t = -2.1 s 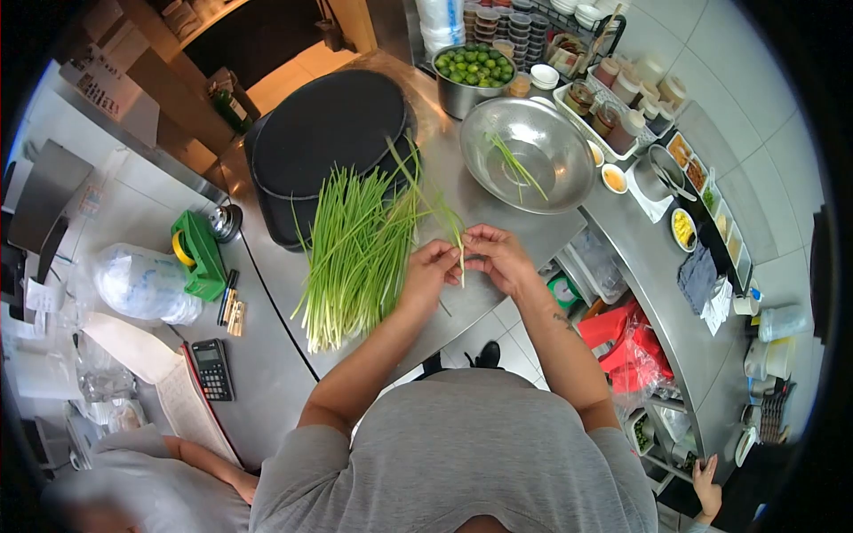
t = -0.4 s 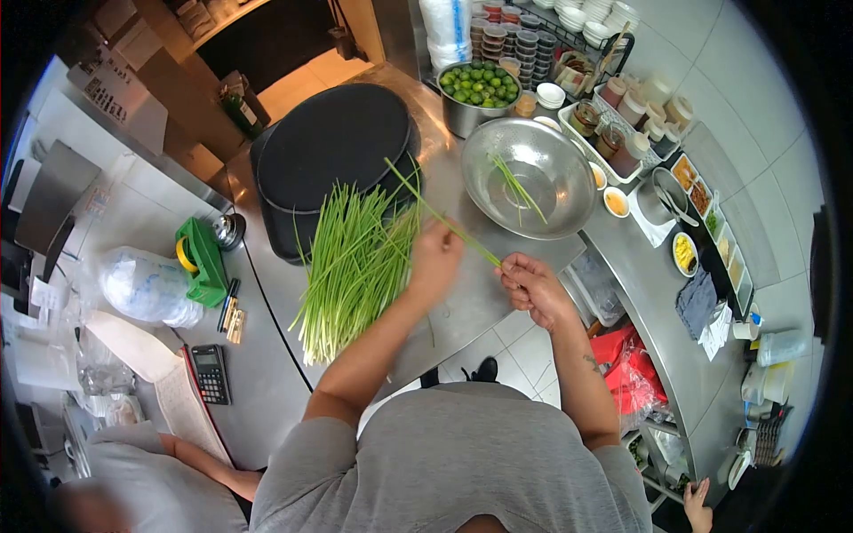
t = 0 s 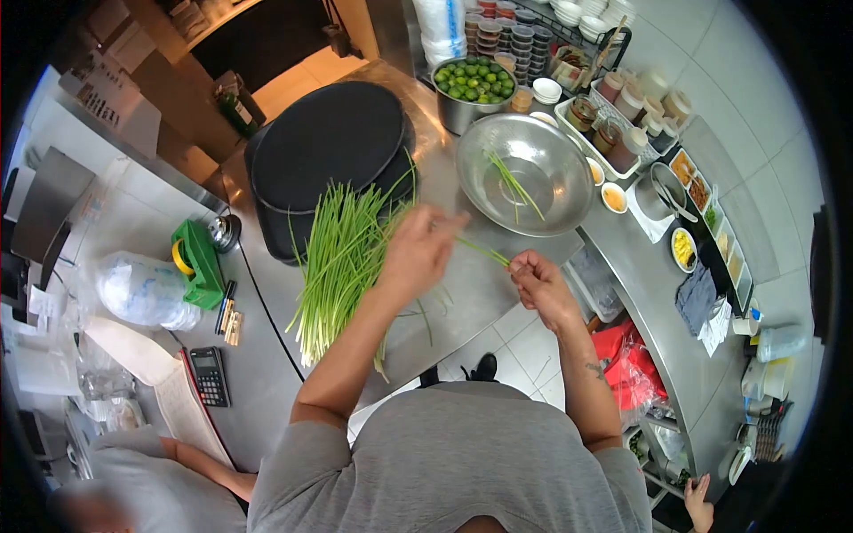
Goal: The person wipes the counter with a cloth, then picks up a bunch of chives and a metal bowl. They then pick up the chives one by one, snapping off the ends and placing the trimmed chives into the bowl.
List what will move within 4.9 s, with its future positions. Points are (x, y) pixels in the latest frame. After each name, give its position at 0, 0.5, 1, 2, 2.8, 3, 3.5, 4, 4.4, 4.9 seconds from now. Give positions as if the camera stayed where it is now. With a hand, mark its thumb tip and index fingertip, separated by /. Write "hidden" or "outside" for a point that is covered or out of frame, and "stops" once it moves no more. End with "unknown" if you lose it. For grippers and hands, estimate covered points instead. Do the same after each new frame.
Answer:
large bunch of chives: (346, 266) (346, 266) (346, 266) (376, 272) (379, 276) (377, 274) (359, 270) stops
single chive stalk: (482, 248) (508, 253) (515, 249) (500, 170) hidden hidden hidden hidden hidden hidden
small handful of chives: hidden hidden hidden hidden (450, 269) (450, 270) (448, 250) (452, 229) (448, 218) (462, 209)
left hand: (444, 242)/(452, 231) (397, 211)/(412, 192) (400, 203)/(406, 201) (373, 286)/(368, 286) (369, 297)/(368, 280) (386, 276)/(384, 262) (445, 259)/(440, 264) (441, 268)/(434, 268) (430, 261)/(425, 260) (409, 276)/(397, 269)
right hand: (514, 268)/(511, 270) (535, 268)/(532, 271) (552, 258)/(548, 265) (394, 275)/(380, 254) (441, 260)/(438, 258) (449, 267)/(440, 254) (455, 279)/(449, 265) (444, 244)/(444, 243) (437, 236)/(436, 227) (459, 217)/(454, 210)

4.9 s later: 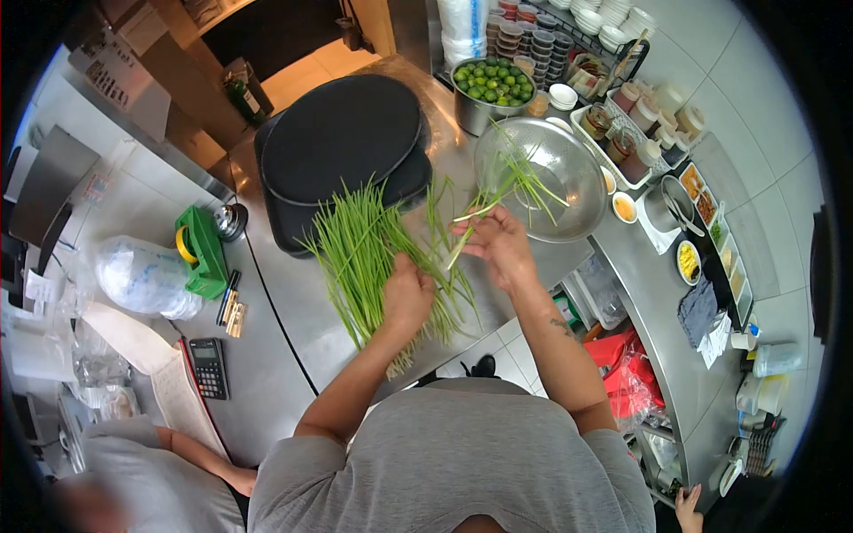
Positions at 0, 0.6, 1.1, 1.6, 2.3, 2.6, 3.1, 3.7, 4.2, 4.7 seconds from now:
small handful of chives: (480, 211) (474, 213) (465, 222) (467, 227) (486, 208) (485, 204) (485, 200) (482, 197) (480, 199) (510, 203)
left hand: (422, 275)/(411, 267) (455, 255)/(459, 252) (445, 259)/(449, 261) (441, 256)/(441, 264) (422, 277)/(422, 270) (444, 254)/(441, 244) (449, 278)/(446, 278) (446, 245)/(442, 239) (446, 250)/(446, 250) (442, 290)/(436, 283)
right hand: (477, 219)/(472, 211) (470, 225)/(465, 215) (462, 227)/(443, 215) (454, 244)/(450, 243) (470, 220)/(466, 219) (470, 216)/(465, 214) (472, 206)/(466, 205) (463, 210)/(462, 211) (467, 217)/(465, 222) (501, 220)/(495, 221)

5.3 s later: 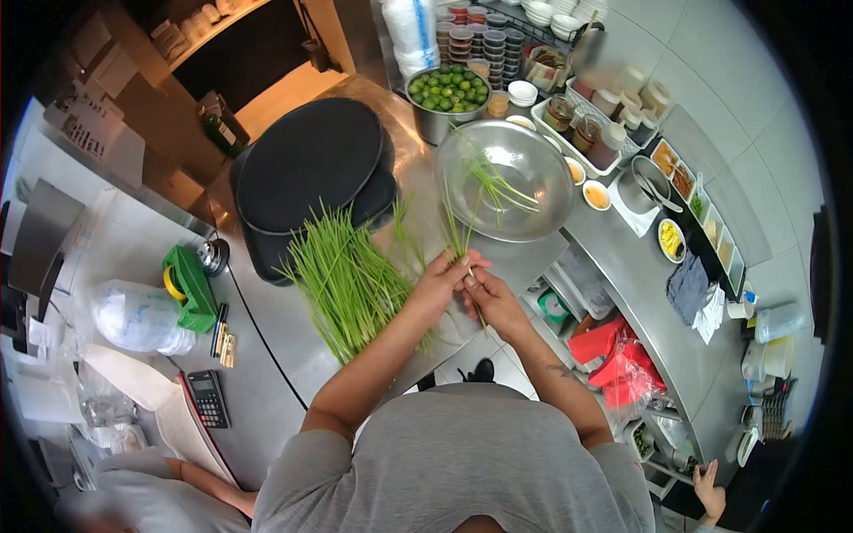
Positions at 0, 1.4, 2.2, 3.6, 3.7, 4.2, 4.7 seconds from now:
small handful of chives: (461, 251) (487, 272) (482, 267) (473, 293) (476, 295) (479, 307) (490, 305)
left hand: (466, 259)/(476, 256) (397, 247)/(409, 234) (413, 252)/(420, 235) (415, 214)/(437, 193) (416, 206)/(440, 188) (422, 242)/(449, 233) (410, 252)/(426, 250)
right hand: (467, 280)/(457, 287) (503, 289)/(502, 294) (495, 288)/(494, 291) (494, 315)/(497, 315) (497, 317)/(501, 316) (505, 320)/(507, 318) (516, 319)/(518, 314)

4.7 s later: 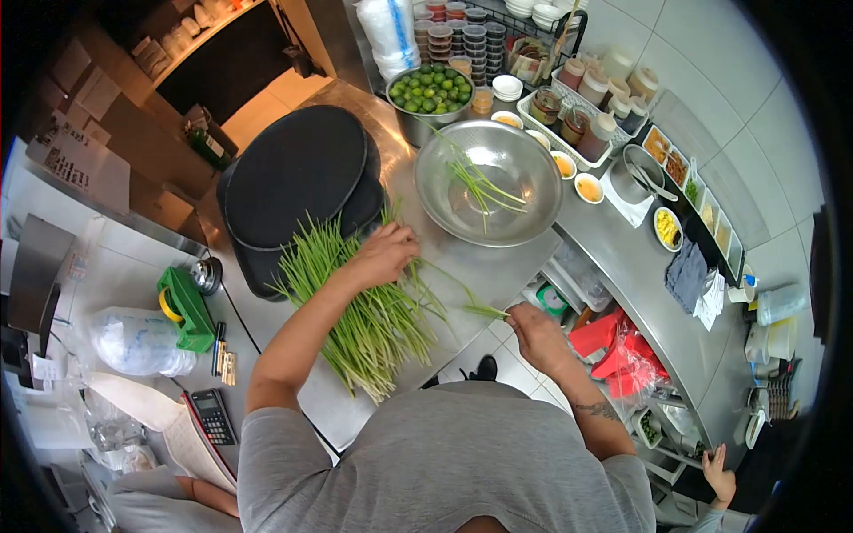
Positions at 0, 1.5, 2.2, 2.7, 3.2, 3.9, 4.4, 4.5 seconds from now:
large metal bowl: (488, 183) (486, 183) (630, 298) (711, 353) stops
large bunch of chives: (355, 306) (355, 306) (370, 309) (375, 324) (353, 306) (379, 265) (652, 278) (726, 328)
small handful of chives: (485, 310) (477, 183) hidden hidden hidden hidden hidden hidden
left hand: (401, 260)/(417, 257) (427, 204)/(417, 203) (379, 228)/(382, 225) (386, 295)/(376, 285) (325, 328)/(319, 341) (381, 281)/(392, 278) (654, 322)/(654, 304) (721, 363)/(720, 349)
right hand: (512, 323)/(513, 318) (536, 184)/(545, 157) (652, 353)/(669, 339) (705, 393)/(710, 398) (597, 308)/(587, 294) (394, 278)/(394, 273) (661, 333)/(658, 303) (722, 372)/(716, 349)

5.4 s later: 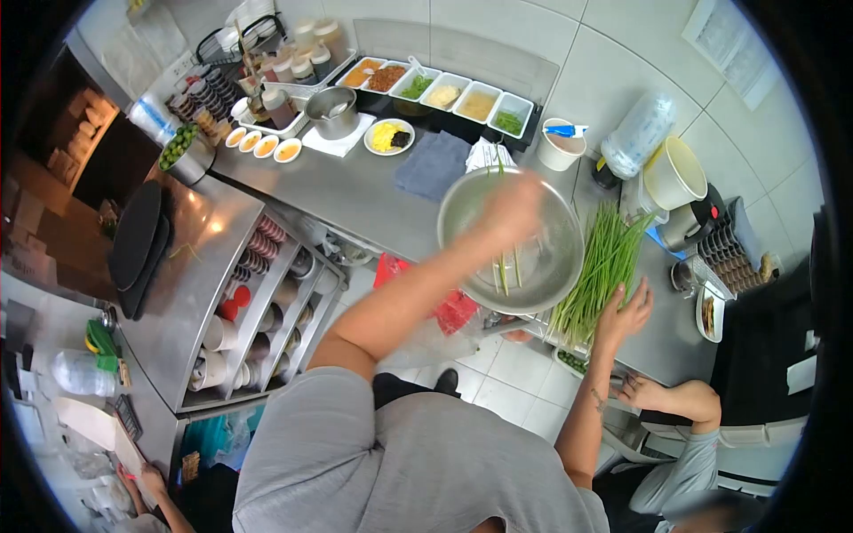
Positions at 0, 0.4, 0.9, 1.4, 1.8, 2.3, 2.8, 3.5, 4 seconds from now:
blue-grey cloth: (432, 165) (419, 172) (300, 244) (157, 340) (184, 242) (191, 223) (220, 268) (284, 233) (371, 179)
left hand: (527, 214)/(538, 199) (418, 193)/(419, 168) (286, 258)/(288, 237) (156, 332)/(145, 339) (189, 241)/(187, 224) (195, 227)/(200, 205) (226, 272)/(239, 255) (285, 229)/(289, 207) (438, 218)/(432, 199)
right hand: (625, 288)/(646, 280) (571, 270)/(576, 241) (488, 133)/(497, 135) (447, 105)/(465, 92) (234, 265)/(227, 288) (244, 255)/(242, 268) (264, 251)/(263, 258) (425, 250)/(425, 272) (623, 286)/(613, 307)

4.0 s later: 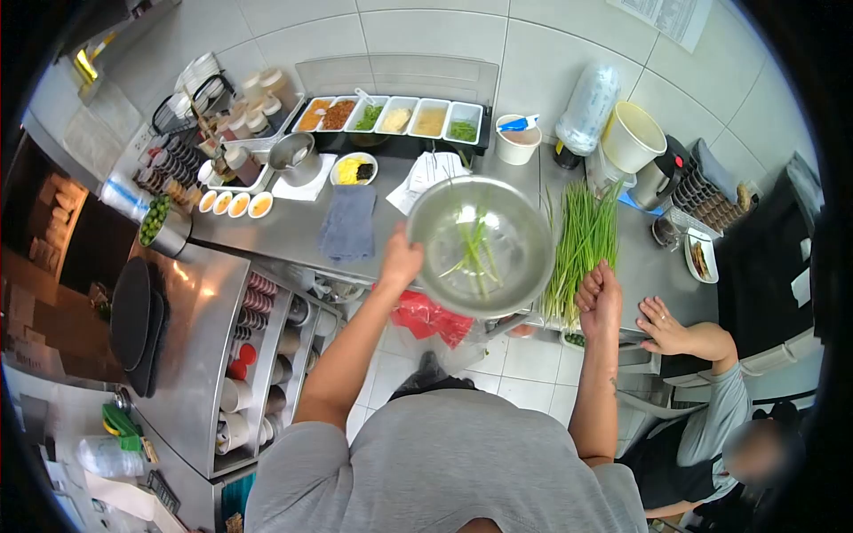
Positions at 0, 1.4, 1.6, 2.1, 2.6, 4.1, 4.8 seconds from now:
large metal bowl: (480, 247) (404, 223) stops
large bunch of chives: (584, 253) (560, 248) (519, 234) (520, 224) stops
single chive stalk: hidden hidden hidden hidden (550, 217) (516, 211) (539, 188)
left hand: (417, 240)/(407, 223) (543, 269)/(522, 246) (528, 262)/(505, 237) (499, 251)/(498, 229) (511, 258)/(509, 245) (469, 163)/(476, 146) (454, 171)/(463, 175)
right hand: (606, 258)/(602, 281) (585, 237)/(583, 242) (536, 214)/(536, 219) (558, 223)/(564, 213) (554, 217)/(549, 220) (528, 220)/(526, 230) (543, 185)/(533, 187)

